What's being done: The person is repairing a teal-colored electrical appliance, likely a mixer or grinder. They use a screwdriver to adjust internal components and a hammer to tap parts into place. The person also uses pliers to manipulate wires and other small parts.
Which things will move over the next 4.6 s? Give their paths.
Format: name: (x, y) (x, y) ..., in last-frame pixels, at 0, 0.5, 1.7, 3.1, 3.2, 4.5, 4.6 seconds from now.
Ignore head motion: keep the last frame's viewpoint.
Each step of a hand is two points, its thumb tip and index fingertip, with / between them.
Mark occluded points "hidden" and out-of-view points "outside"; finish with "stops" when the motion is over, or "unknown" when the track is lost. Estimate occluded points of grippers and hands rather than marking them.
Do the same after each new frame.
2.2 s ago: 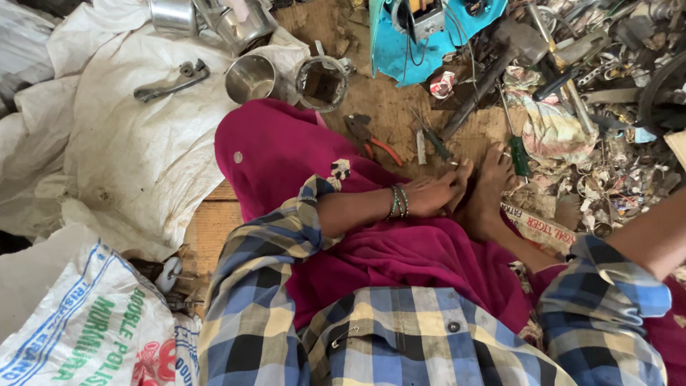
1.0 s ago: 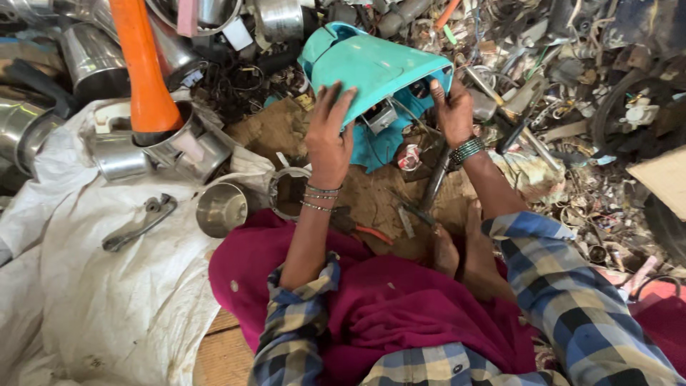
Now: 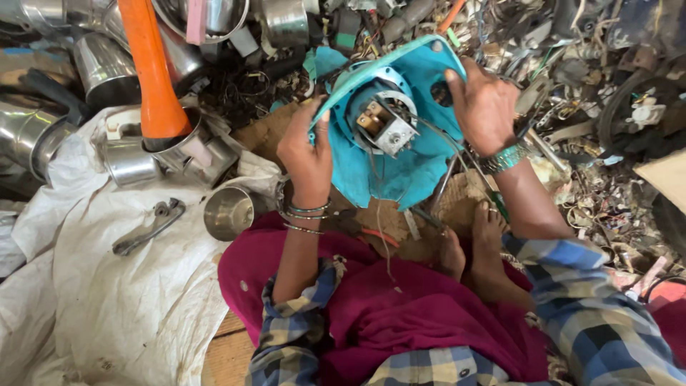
green-handled screwdriver: (492, 193) hidden (484, 194) (421, 166) (421, 164) (417, 171) (417, 171)
left hand: (326, 110)/(319, 97) (411, 88)/(396, 23) (401, 112)/(386, 94) (424, 105)/(414, 89) (435, 102)/(421, 85) (429, 103)/(418, 84) (429, 103)/(418, 84)
right hand: (448, 72)/(461, 65) (424, 86)/(420, 66) (489, 203)/(501, 197) (426, 179)/(425, 162) (428, 176)/(424, 164) (433, 176)/(418, 168) (433, 175)/(418, 168)

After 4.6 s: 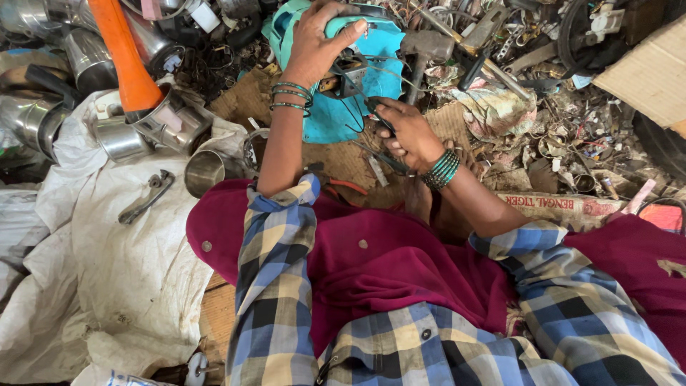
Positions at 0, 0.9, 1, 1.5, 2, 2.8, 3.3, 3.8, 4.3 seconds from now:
green-handled screwdriver: (369, 108) (368, 112) (366, 112) (364, 104) (362, 101) (362, 108) (382, 95) (415, 71) (404, 80)
left hand: (361, 32)/(352, 16) (359, 33)/(351, 17) (359, 32)/(352, 17) (357, 30)/(348, 18) (353, 29)/(345, 16) (347, 25)/(340, 9) (345, 44)/(336, 21) (338, 51)/(332, 25) (336, 54)/(332, 25)
right hand: (380, 108)/(370, 105) (377, 109)/(369, 107) (375, 108)/(367, 107) (364, 106)/(356, 103) (363, 104)/(366, 93) (362, 117)/(358, 90) (380, 105)/(383, 85) (414, 79)/(417, 65) (404, 85)/(401, 82)

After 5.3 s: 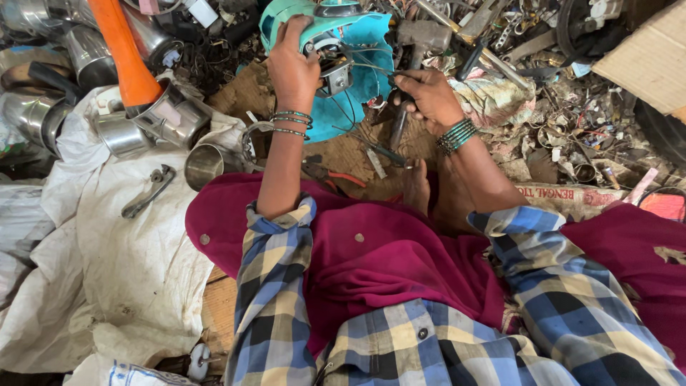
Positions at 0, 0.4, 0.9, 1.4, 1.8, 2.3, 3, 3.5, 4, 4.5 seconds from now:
teal mixer housing with motor: (330, 70) (330, 69) (333, 69) (332, 69) (332, 69) (333, 68) (336, 63) stops
green-handled screwdriver: (394, 74) (395, 74) (392, 77) (386, 80) (384, 81) (418, 88) (427, 75) (373, 96) (369, 98) (375, 97)
left hand: (314, 44)/(309, 19) (312, 47)/(309, 20) (313, 47)/(315, 19) (304, 55)/(311, 25) (302, 53)/(307, 22) (299, 52)/(302, 26) (340, 21)/outside (345, 13)/outside (347, 15)/outside (353, 9)/outside
right hand: (398, 78)/(392, 79) (399, 79)/(392, 81) (389, 83)/(387, 84) (383, 89)/(388, 81) (386, 99)/(385, 77) (425, 98)/(423, 81) (427, 84)/(434, 80) (377, 96)/(375, 97) (373, 99)/(370, 98) (378, 105)/(381, 89)

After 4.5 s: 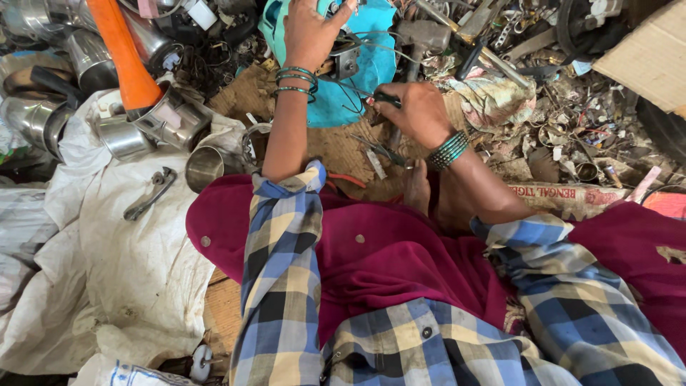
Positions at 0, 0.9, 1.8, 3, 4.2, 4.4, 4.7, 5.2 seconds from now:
green-handled screwdriver: (375, 96) (375, 98) (371, 99) (367, 101) (360, 113) (362, 110) (360, 106) (365, 102)
right hand: (378, 104)/(381, 89) (375, 106)/(378, 95) (378, 111)/(371, 93) (373, 114)/(368, 100) (370, 108)/(367, 114) (367, 108)/(363, 112) (362, 109)/(359, 108) (362, 110)/(363, 100)

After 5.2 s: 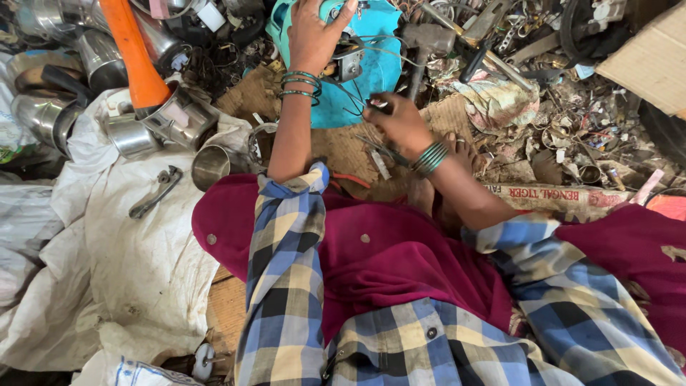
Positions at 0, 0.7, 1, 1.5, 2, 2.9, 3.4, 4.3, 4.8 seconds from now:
green-handled screwdriver: (370, 103) (363, 109) (371, 105) (425, 85) (412, 83) stops
left hand: (354, 10)/outside (353, 7)/outside (350, 14)/outside (343, 15)/outside (340, 19)/(328, 3) stops
right hand: (366, 111)/(368, 100) (364, 125)/(367, 113) (376, 121)/(375, 103) (425, 93)/(426, 78) (410, 89)/(413, 79) (411, 90)/(415, 81) stops

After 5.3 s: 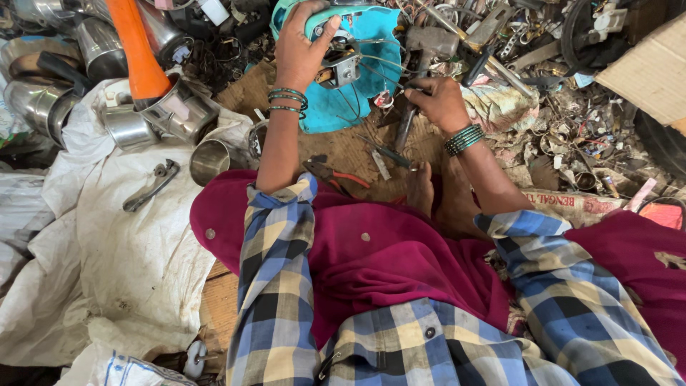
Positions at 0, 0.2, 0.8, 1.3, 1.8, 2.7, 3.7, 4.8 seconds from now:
teal mixer housing with motor: (339, 64) (339, 64) (339, 65) (338, 66) (339, 66) (334, 66) (332, 60) (308, 75)
green-handled screwdriver: (407, 87) (408, 86) (409, 87) (409, 88) (409, 88) (395, 77) (390, 84) (430, 99)
left hand: (337, 23)/(325, 7) (338, 22)/(325, 7) (339, 23)/(325, 7) (339, 25)/(325, 6) (339, 25)/(325, 7) (333, 27)/(320, 10) (323, 28)/(311, 10) (265, 80)/(258, 57)
right hand: (408, 93)/(414, 84) (408, 93)/(412, 86) (408, 94)/(413, 85) (409, 95)/(413, 86) (409, 95)/(412, 87) (392, 87)/(399, 75) (389, 90)/(403, 88) (425, 113)/(426, 96)

